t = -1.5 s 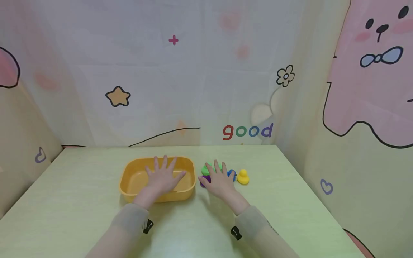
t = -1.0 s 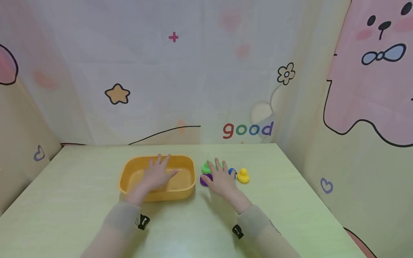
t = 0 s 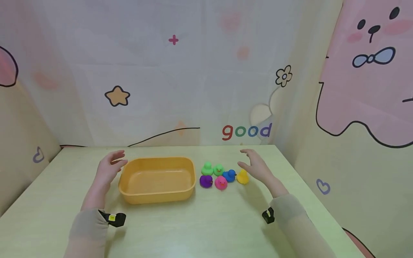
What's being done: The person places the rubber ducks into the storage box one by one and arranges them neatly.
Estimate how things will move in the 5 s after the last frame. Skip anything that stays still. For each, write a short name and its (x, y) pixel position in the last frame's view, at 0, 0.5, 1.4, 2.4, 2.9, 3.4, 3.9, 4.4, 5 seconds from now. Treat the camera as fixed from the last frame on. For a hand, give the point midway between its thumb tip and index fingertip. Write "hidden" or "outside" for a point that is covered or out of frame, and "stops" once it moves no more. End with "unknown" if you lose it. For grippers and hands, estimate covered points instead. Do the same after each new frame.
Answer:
left hand: (134, 153) (130, 167) stops
right hand: (240, 155) (244, 160) (243, 168) (242, 171) (248, 168) (246, 169) (247, 173) (245, 172) (245, 170)

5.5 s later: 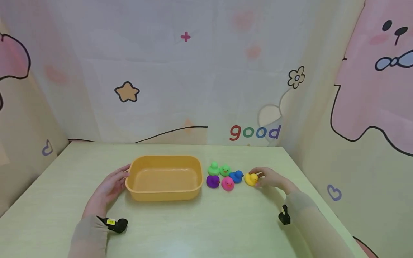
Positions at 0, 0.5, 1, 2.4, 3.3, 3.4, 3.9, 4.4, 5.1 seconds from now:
yellow rubber duck: (251, 179) (252, 176) (252, 161) (169, 158) (146, 169) (145, 170) (145, 173) stops
right hand: (250, 176) (250, 172) (250, 158) (173, 156) (153, 166) (152, 166) (152, 171) (164, 163) (225, 157)

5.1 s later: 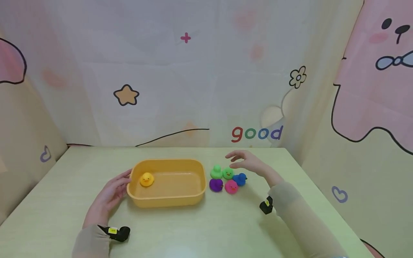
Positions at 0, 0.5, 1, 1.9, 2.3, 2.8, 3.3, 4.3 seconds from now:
blue rubber duck: (240, 180) (240, 180) (240, 180) (245, 175) (244, 178) (244, 178) (244, 177) (247, 172)
right hand: (228, 159) (242, 169) (240, 174) (246, 171) (245, 173) (248, 166) (246, 173) (245, 169)

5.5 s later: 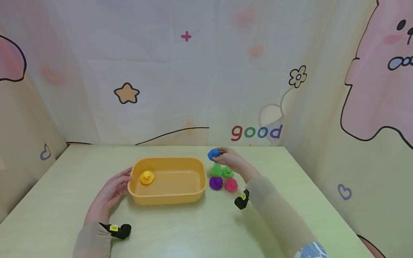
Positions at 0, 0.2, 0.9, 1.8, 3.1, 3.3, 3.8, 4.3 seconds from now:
blue rubber duck: (214, 155) (200, 155) (170, 167) (162, 175) stops
right hand: (215, 153) (202, 154) (173, 164) (166, 170) (190, 163) (201, 160) (225, 161) (233, 166)

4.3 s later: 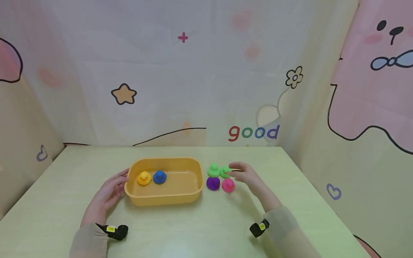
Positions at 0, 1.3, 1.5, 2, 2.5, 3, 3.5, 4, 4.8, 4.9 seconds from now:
pink rubber duck: (228, 186) (228, 186) (228, 185) (228, 185) (229, 184) (233, 178) (238, 174) (237, 171) (218, 160) (215, 159)
right hand: (230, 166) (232, 177) (231, 179) (229, 181) (229, 180) (233, 175) (237, 171) (236, 168) (220, 157) (216, 156)

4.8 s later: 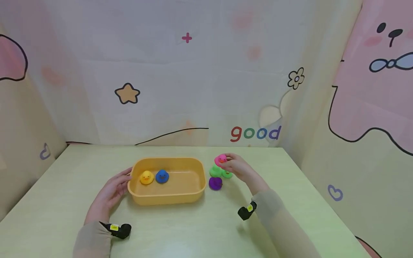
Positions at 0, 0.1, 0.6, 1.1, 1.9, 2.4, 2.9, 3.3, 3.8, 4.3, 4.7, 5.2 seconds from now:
pink rubber duck: (221, 160) (217, 159) (197, 158) (184, 165) (177, 172) (177, 175) stops
right hand: (222, 157) (218, 156) (199, 157) (185, 162) (179, 171) (180, 172) (182, 173) (184, 169) (198, 157) (217, 155) (226, 161) (226, 168)

